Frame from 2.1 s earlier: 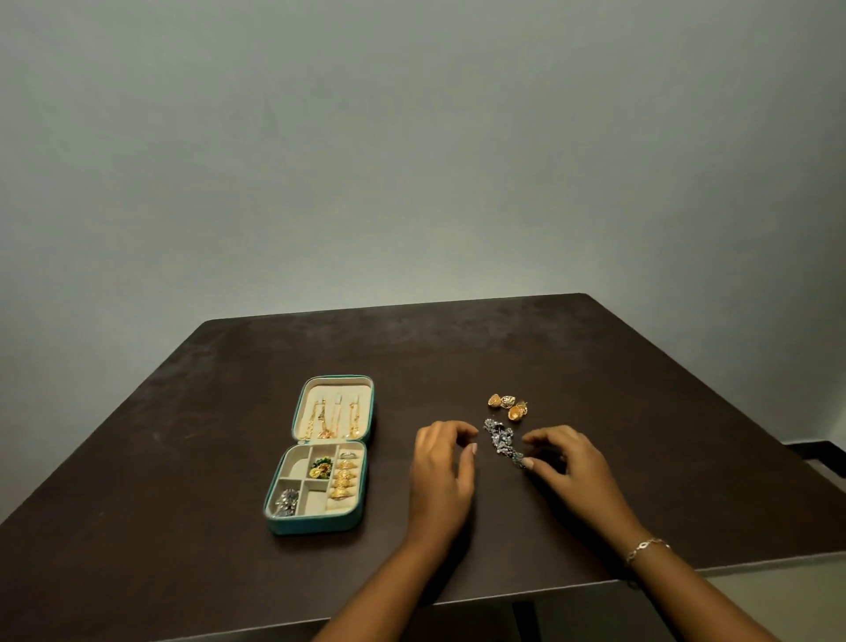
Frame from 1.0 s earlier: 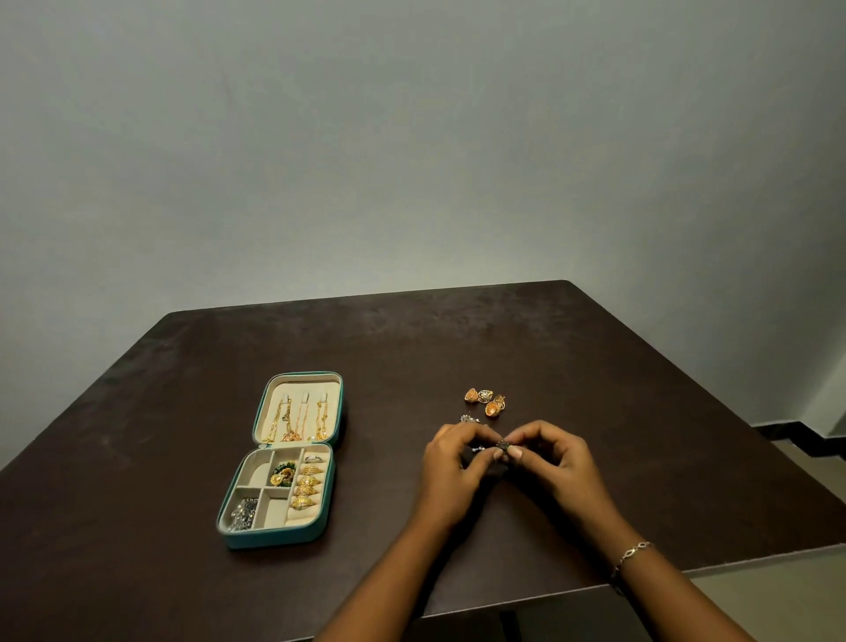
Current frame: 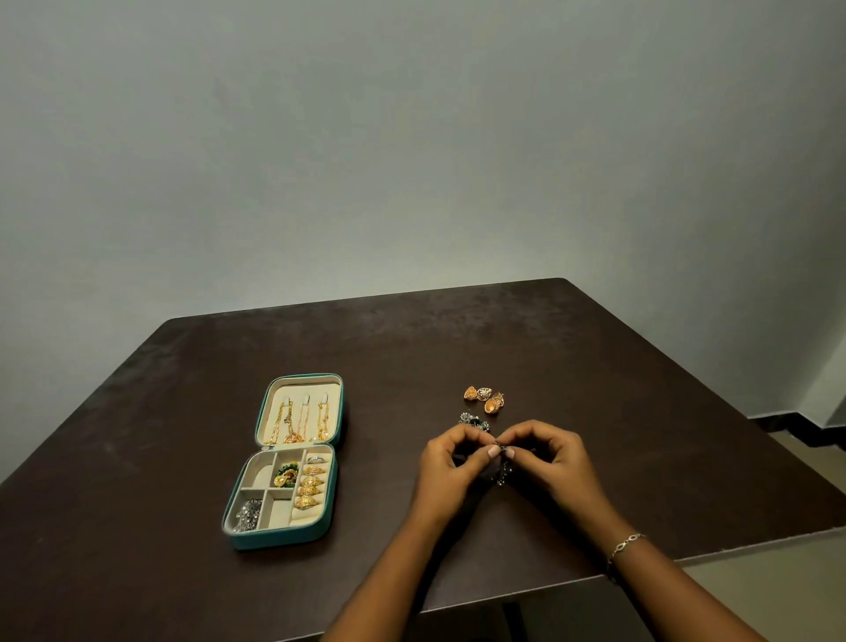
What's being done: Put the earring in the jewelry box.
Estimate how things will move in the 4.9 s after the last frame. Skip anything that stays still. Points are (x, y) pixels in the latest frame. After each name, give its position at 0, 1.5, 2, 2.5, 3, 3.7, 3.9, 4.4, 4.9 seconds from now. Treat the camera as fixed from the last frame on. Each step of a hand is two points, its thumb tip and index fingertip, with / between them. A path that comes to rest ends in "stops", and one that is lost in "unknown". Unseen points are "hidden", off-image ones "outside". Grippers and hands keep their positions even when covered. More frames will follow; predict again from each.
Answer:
dark silver dangling earring: (502, 466) (475, 461) (482, 459) (468, 451) (473, 453) (468, 450) stops
left hand: (500, 453)/(499, 449) (488, 449)/(479, 439) (467, 437)/(470, 436) (462, 434)/(462, 430) (466, 435)/(457, 430) (463, 439)/(467, 430) (459, 436)/(468, 426) (454, 437)/(468, 421) (458, 444)/(469, 432)
right hand: (502, 451)/(497, 446) (492, 466)/(487, 449) (486, 454)/(487, 435) (477, 471)/(473, 434) (485, 462)/(479, 434) (484, 464)/(477, 439) (484, 465)/(476, 440) (485, 463)/(476, 440) (499, 446)/(492, 428)

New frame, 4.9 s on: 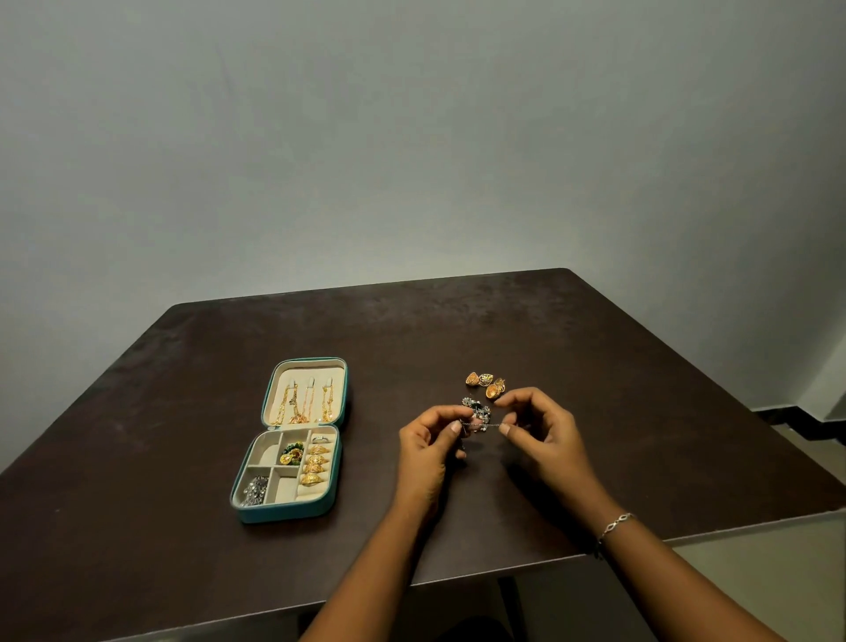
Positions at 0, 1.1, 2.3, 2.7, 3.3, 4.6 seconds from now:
dark silver dangling earring: (471, 429) (465, 426) (460, 446) (450, 446) stops
left hand: (460, 426)/(472, 414) (466, 421)/(478, 399) (446, 425)/(449, 419) (440, 424)/(443, 413) (439, 424)/(442, 415) (432, 421)/(436, 412)
right hand: (501, 427)/(494, 410) (501, 443)/(488, 423) (506, 417)/(505, 407) (480, 394)/(475, 390) (488, 366)/(484, 370) (494, 395)/(473, 395)

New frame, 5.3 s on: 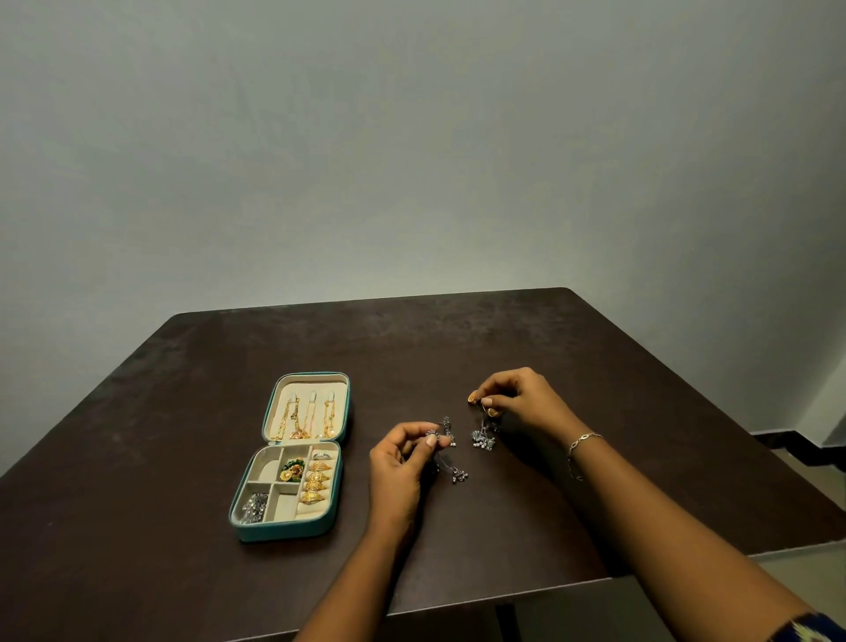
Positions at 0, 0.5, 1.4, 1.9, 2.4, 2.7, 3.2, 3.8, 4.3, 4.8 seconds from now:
dark silver dangling earring: (451, 467) (450, 466) (450, 466) (449, 467) (458, 439) (459, 446) (432, 446) (370, 448) (256, 462) (216, 463)
dark silver dangling earring: (485, 430) (488, 418) (484, 439) (489, 429) (484, 432) (471, 441) (450, 442) (423, 435) (325, 455) (259, 442)
left hand: (435, 438)/(439, 431) (434, 439)/(438, 431) (432, 437)/(436, 429) (434, 438)/(439, 428) (471, 423)/(473, 411) (474, 416)/(473, 414) (456, 412)/(457, 417) (374, 398)/(382, 397) (252, 429)/(268, 419) (212, 422)/(222, 413)
right hand: (484, 401)/(475, 402) (481, 374)/(472, 375) (476, 432)/(474, 429) (495, 404)/(487, 405) (483, 410)/(477, 412) (471, 413)/(463, 416) (456, 413)/(452, 414) (430, 395)/(423, 405) (338, 413)/(329, 420) (271, 401)/(263, 408)

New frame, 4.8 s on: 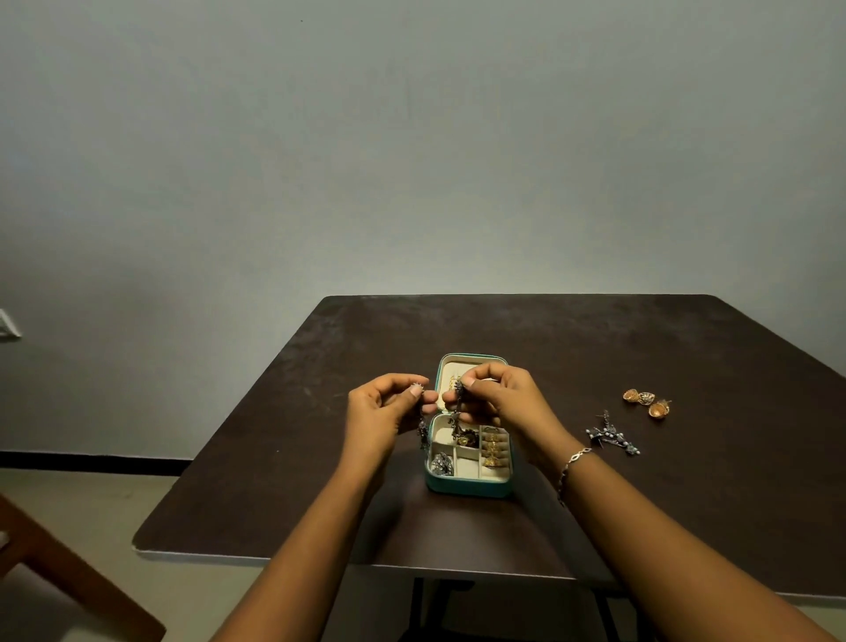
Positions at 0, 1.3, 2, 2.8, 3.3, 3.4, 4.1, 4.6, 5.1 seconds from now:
dark silver dangling earring: (423, 424) (420, 422) (424, 426) (432, 433) (440, 451) (443, 450) (440, 458) stops
dark silver dangling earring: (457, 412) (443, 421) (442, 434) (442, 459) stops
left hand: (419, 389)/(430, 382) (418, 388)/(429, 383) (421, 392)/(432, 386) (430, 402)/(440, 395) (439, 422)/(447, 416) (444, 423)/(447, 417) (440, 443)/(442, 441) (439, 447)/(441, 444) (556, 442)/(555, 445)
right hand: (461, 378)/(458, 383) (445, 394)/(445, 399) (446, 410)/(445, 414) (451, 442)/(444, 441) (479, 433)/(474, 435) (485, 431)/(480, 433) (486, 440)/(479, 441) (549, 454)/(538, 457) (640, 456)/(636, 442)

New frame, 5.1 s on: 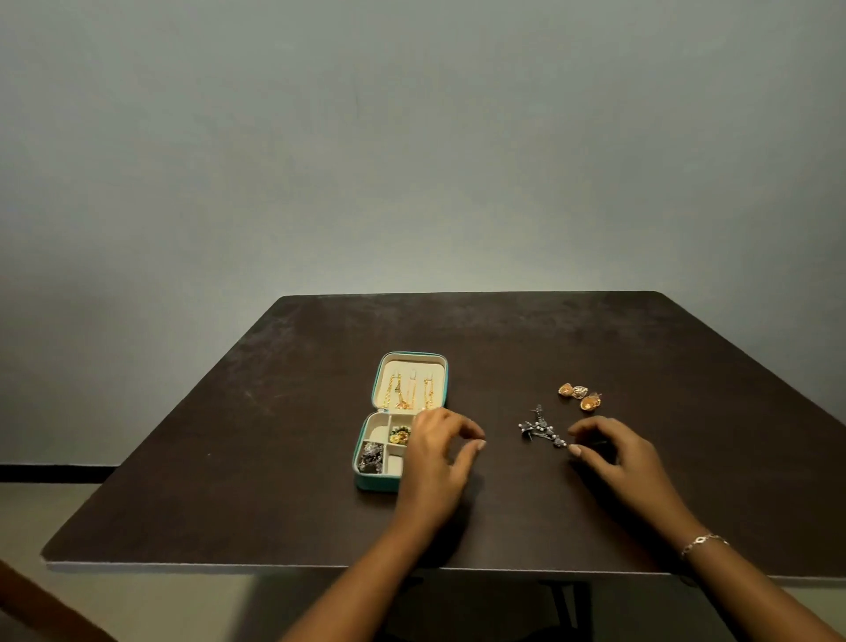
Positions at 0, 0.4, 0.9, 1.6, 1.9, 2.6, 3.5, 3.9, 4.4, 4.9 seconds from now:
slim silver chain earring: (535, 426) (535, 426) (540, 429) (550, 428) (559, 446) (558, 426) (548, 412) (548, 417) stops
slim silver chain earring: (553, 437) (553, 437) (547, 437) (554, 436) (565, 448) (555, 421) (553, 419) (553, 422) (560, 418) (559, 420)
left hand: (483, 439)/(482, 442) (533, 426)/(516, 425) (524, 426)/(530, 422) (544, 433)/(559, 407) (562, 426)/(566, 424) (560, 401)/(556, 401) (545, 384)/(553, 381) (547, 396)/(554, 392) (549, 424)/(550, 416) (545, 423)/(550, 418)
right hand: (571, 450)/(566, 437) (556, 443)/(554, 425) (567, 440)/(558, 427) (555, 441)/(550, 428) (562, 436)/(559, 430) (570, 420)/(567, 409) (555, 425)/(551, 414) (557, 428)/(556, 424) (563, 415)/(562, 412) (567, 417)/(563, 414)

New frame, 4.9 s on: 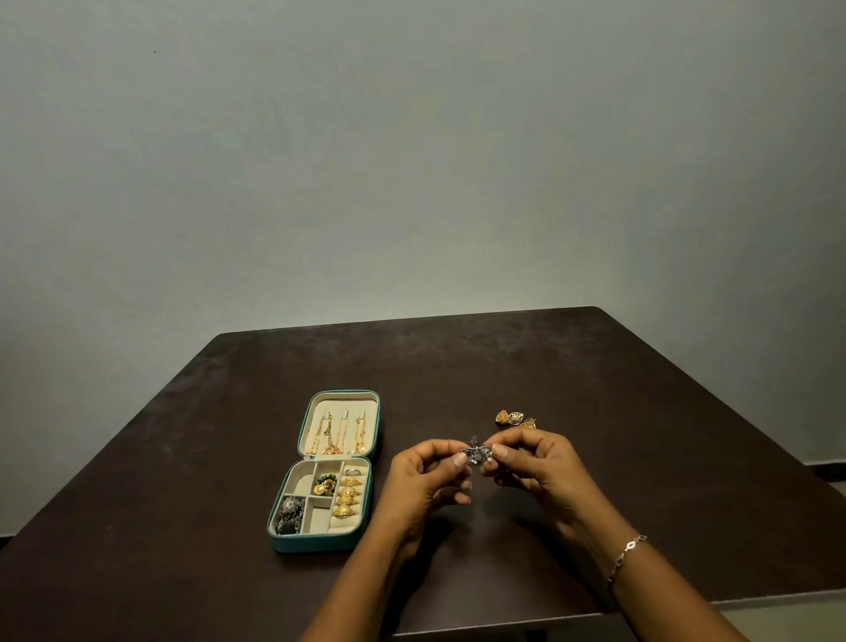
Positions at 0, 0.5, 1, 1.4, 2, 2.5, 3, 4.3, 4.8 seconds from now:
slim silver chain earring: (475, 453) (467, 453) (465, 450) (467, 446) (469, 459) (468, 454) (447, 462) (439, 452) (428, 429)
slim silver chain earring: (480, 455) (474, 455) (471, 456) (474, 456) (482, 456) (487, 464) (472, 452) (480, 445) (468, 423)
left hand: (468, 460)/(472, 454) (459, 450)/(465, 441) (449, 430)/(466, 421) (464, 423)/(476, 401) (478, 431)/(486, 410) (490, 432)/(484, 423) (445, 433)/(449, 423) (437, 425)/(444, 416) (428, 405)/(434, 398)
right hand: (488, 452)/(483, 448) (486, 455)/(482, 452) (484, 456)/(479, 453) (488, 446)/(478, 442) (486, 435)/(486, 430) (484, 425)/(481, 422) (505, 422)/(494, 420) (485, 415)/(477, 414) (472, 392)/(460, 389)

